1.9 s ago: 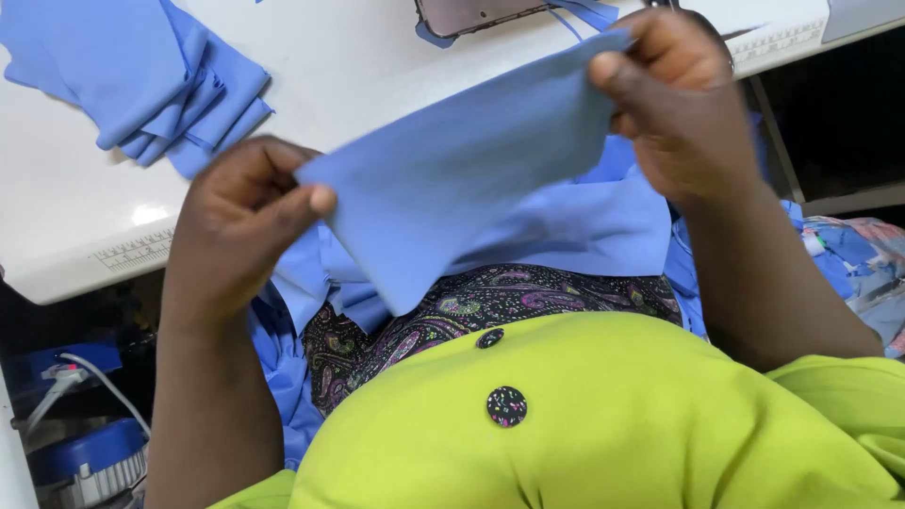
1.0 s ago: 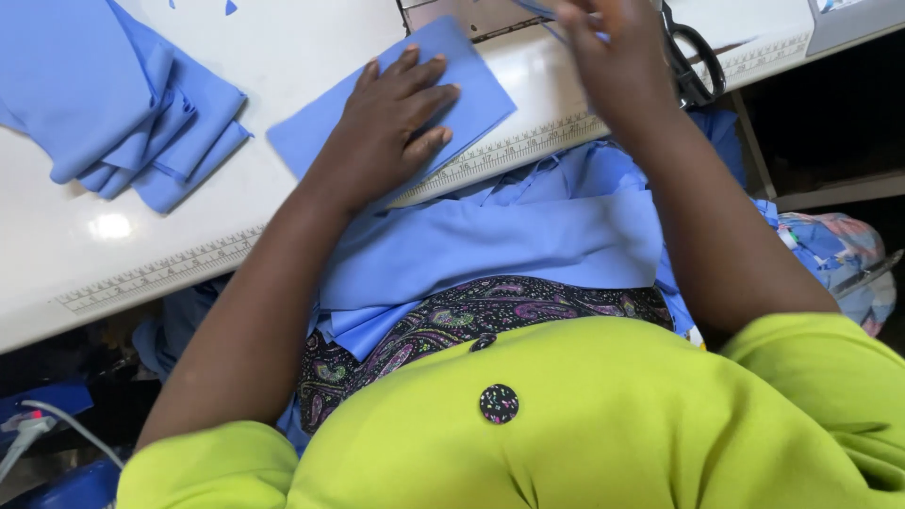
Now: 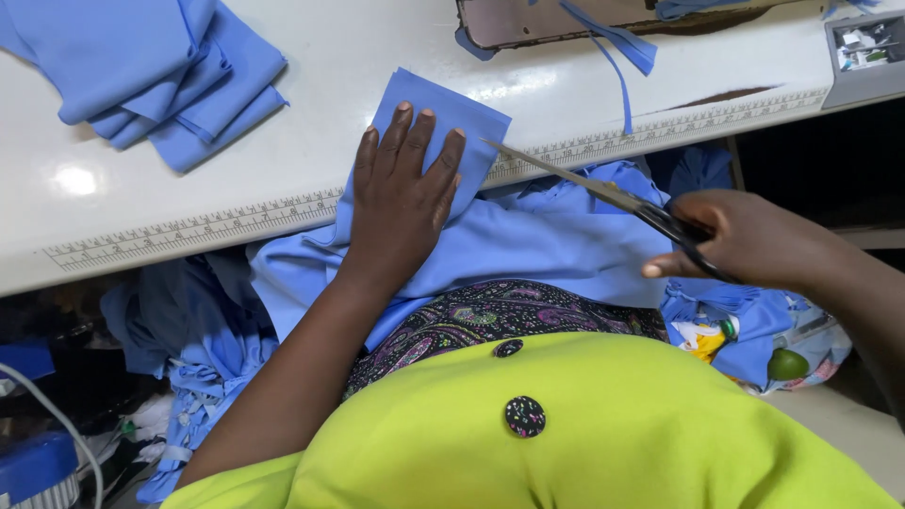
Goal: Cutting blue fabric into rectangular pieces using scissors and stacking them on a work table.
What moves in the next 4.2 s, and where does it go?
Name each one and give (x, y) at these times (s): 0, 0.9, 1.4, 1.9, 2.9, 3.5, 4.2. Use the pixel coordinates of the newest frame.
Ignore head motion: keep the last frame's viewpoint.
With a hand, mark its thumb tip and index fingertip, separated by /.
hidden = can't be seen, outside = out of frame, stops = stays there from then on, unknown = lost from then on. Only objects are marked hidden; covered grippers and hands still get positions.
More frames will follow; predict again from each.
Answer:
black-handled tailor's scissors: (622, 201) (548, 155) (506, 144) (632, 146) (622, 233) (591, 262) (640, 215)
blue fabric piece: (424, 163) (407, 165) (402, 171) (363, 120) (454, 110) (496, 297) (190, 107)
left hand: (455, 177)/(458, 136) (451, 176)/(452, 140) (452, 177)/(452, 140) (403, 88)/(382, 36) (443, 184)/(443, 178) (454, 235)/(454, 230) (184, 51)/outside
right hand: (638, 271)/(695, 252) (567, 245)/(627, 213) (534, 211)/(589, 208) (621, 177)/(634, 215) (612, 298)/(670, 272) (594, 315)/(649, 298) (618, 286)/(646, 290)

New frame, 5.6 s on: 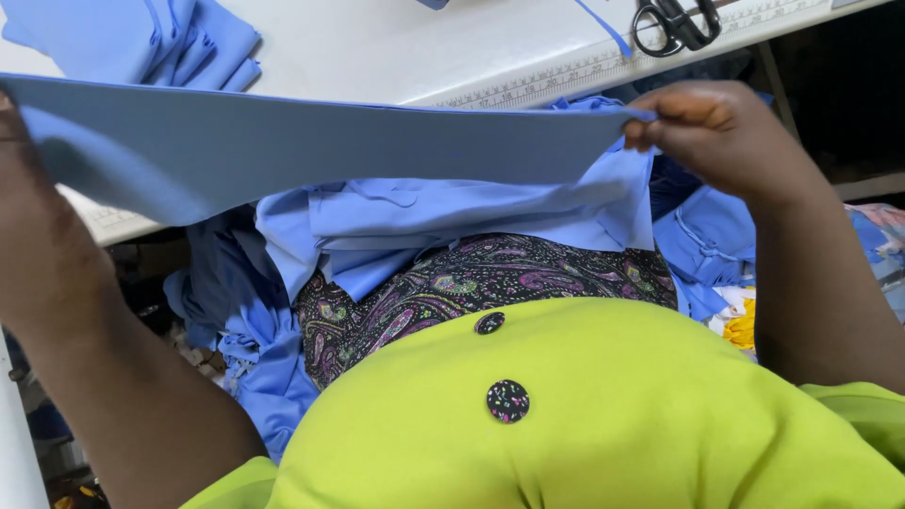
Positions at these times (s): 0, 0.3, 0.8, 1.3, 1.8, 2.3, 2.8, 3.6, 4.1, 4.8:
blue fabric piece: (318, 144) (357, 139) (424, 142) (424, 146) (460, 151) (436, 137) (445, 75) (417, 53) (410, 54) (422, 51)
left hand: (20, 136)/(7, 99) (50, 126)/(41, 105) (415, 171)/(416, 163) (430, 175)/(440, 164) (417, 159)/(423, 133) (324, 132)/(313, 123) (351, 138)/(358, 125) (336, 71)/(335, 51) (347, 120)/(343, 91) (369, 92)/(377, 64)
right hand: (642, 133)/(624, 125) (661, 75)/(659, 63) (476, 158)/(467, 144) (464, 171)/(453, 151) (492, 137)/(499, 126) (543, 43)/(545, 36) (556, 76)/(555, 65) (506, 20)/outside (507, 57)/(521, 15) (587, 30)/outside

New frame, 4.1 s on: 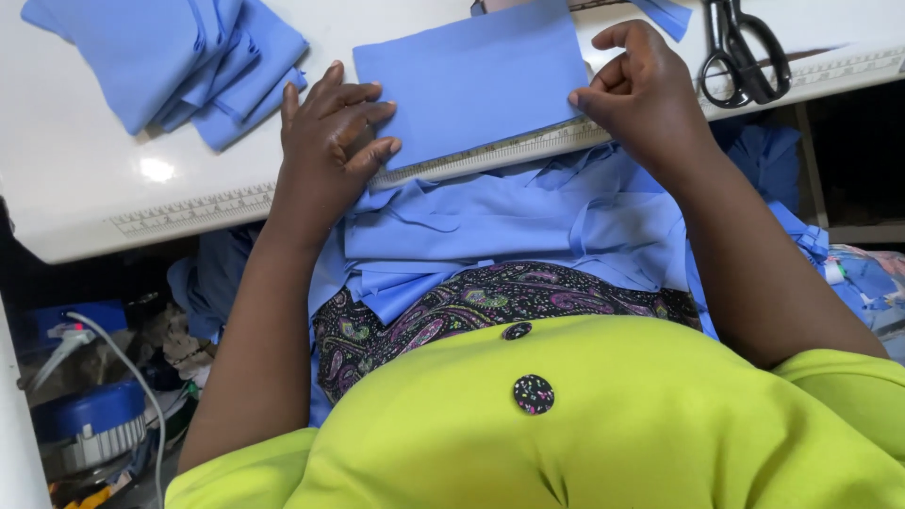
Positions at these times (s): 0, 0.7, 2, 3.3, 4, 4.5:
black-handled tailor's scissors: (735, 42) (735, 42) (690, 128) (579, 221) (597, 217) (686, 171)
blue fabric piece: (471, 82) (491, 80) (417, 131) (479, 280) (386, 239) hidden
left hand: (395, 143)/(393, 113) (424, 118)/(436, 90) (389, 236)/(431, 166) (434, 212)/(433, 203) (352, 141)/(345, 120) unknown
right hand: (573, 95)/(594, 53) (663, 77)/(673, 42) (666, 193)/(691, 206) (590, 280)/(654, 249) (595, 276)/(639, 269) (657, 219)/(678, 228)

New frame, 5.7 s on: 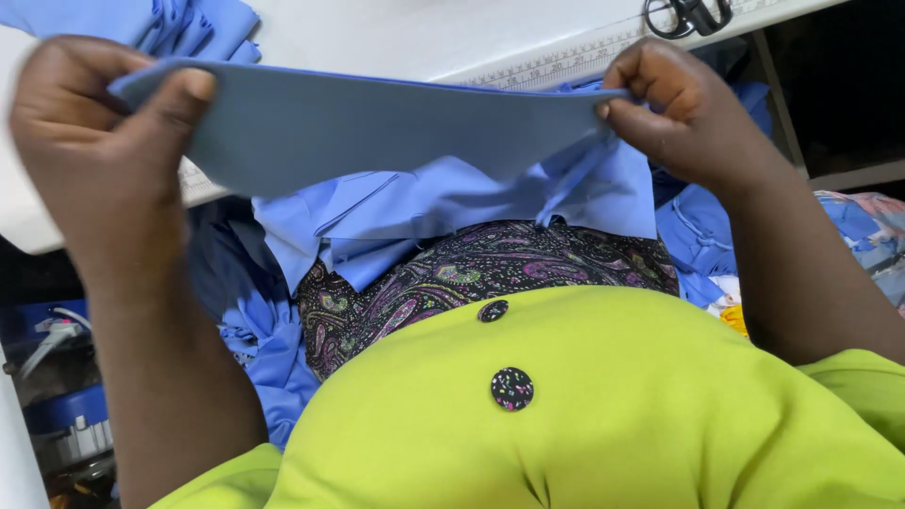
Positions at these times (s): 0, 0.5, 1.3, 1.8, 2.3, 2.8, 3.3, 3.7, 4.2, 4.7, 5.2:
black-handled tailor's scissors: (687, 14) (687, 14) (687, 14) (687, 14) (687, 14) (687, 14) (687, 14) outside (633, 25) (535, 69) (536, 85)
blue fabric piece: (375, 127) (351, 85) (448, 111) (432, 106) (493, 101) (448, 97) (383, 37) (388, 23) (385, 96) (389, 108) (388, 112)
right hand: (605, 117)/(606, 101) (697, 55)/(682, 50) (529, 92)/(529, 92) (474, 129)/(467, 116) (548, 34)/(563, 25) outside outside outside (646, 115)/(690, 121) (573, 178)/(628, 135) (565, 160)/(623, 140)

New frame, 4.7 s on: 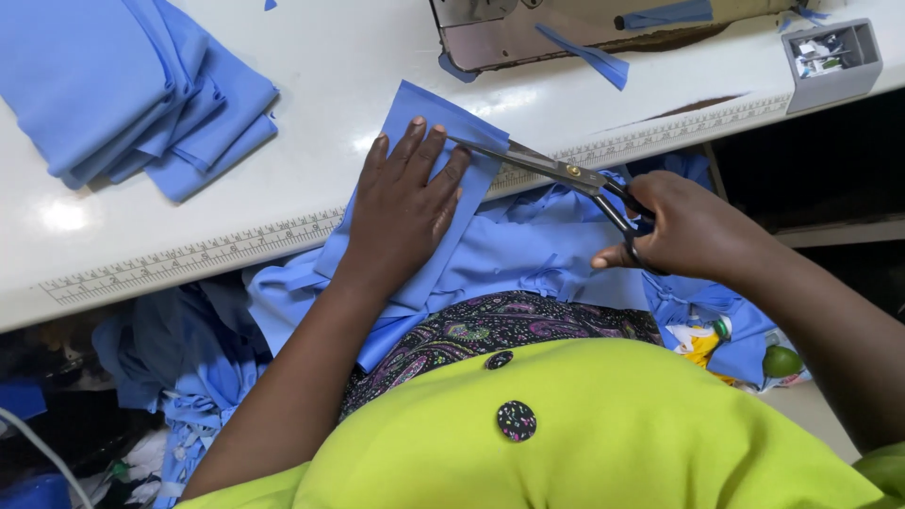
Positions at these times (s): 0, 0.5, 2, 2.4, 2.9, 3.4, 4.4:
black-handled tailor's scissors: (577, 175) (573, 187) (516, 161) (504, 145) (519, 146) (665, 175) (643, 262)
blue fabric piece: (417, 191) (414, 194) (400, 198) (405, 202) (410, 201) (393, 151) (486, 185)
left hand: (457, 189)/(464, 152) (455, 188)/(462, 149) (452, 190)/(458, 153) (451, 189)/(460, 152) (456, 191)/(463, 153) (421, 125)/(416, 79) (423, 218)/(425, 210)
right hand: (595, 267)/(647, 232) (585, 247)/(641, 235) (550, 225)/(600, 216) (538, 215)/(586, 199) (540, 214)/(595, 193) (650, 190)/(649, 229) (609, 314)/(650, 286)

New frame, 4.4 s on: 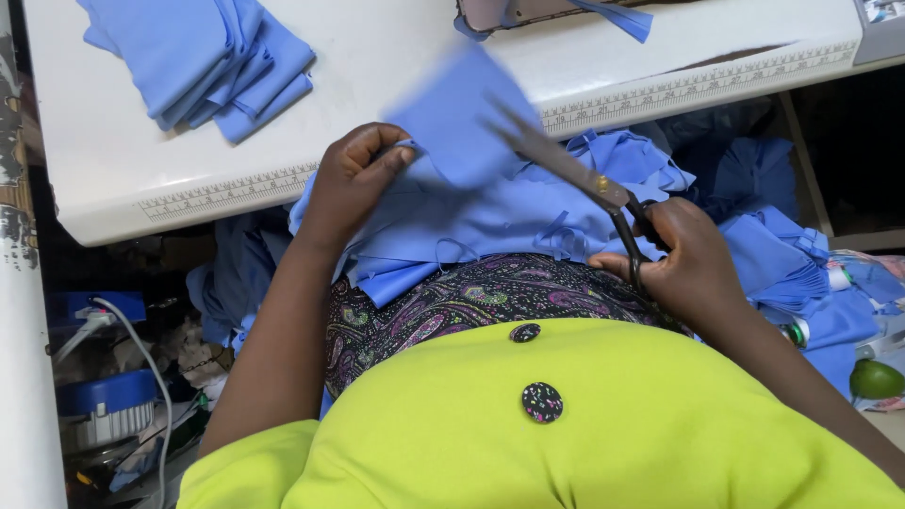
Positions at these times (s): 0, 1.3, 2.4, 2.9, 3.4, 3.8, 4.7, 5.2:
black-handled tailor's scissors: (604, 189) (611, 139) (689, 65) stops
blue fabric piece: (464, 120) (181, 19) (178, 5) stops
blue fabric piece: hidden hidden (439, 190) (434, 139) (463, 157) (469, 117) (475, 130) (497, 131)
left hand: (412, 154)/(415, 148) outside (303, 142)/(308, 134) unknown
right hand: (594, 260)/(642, 236) (613, 225)/(638, 235) (557, 202)/(553, 196) (749, 150)/(740, 126) (749, 83)/(738, 64) (591, 133)/(599, 128) (504, 157)/(514, 145) (638, 53)/(643, 62)

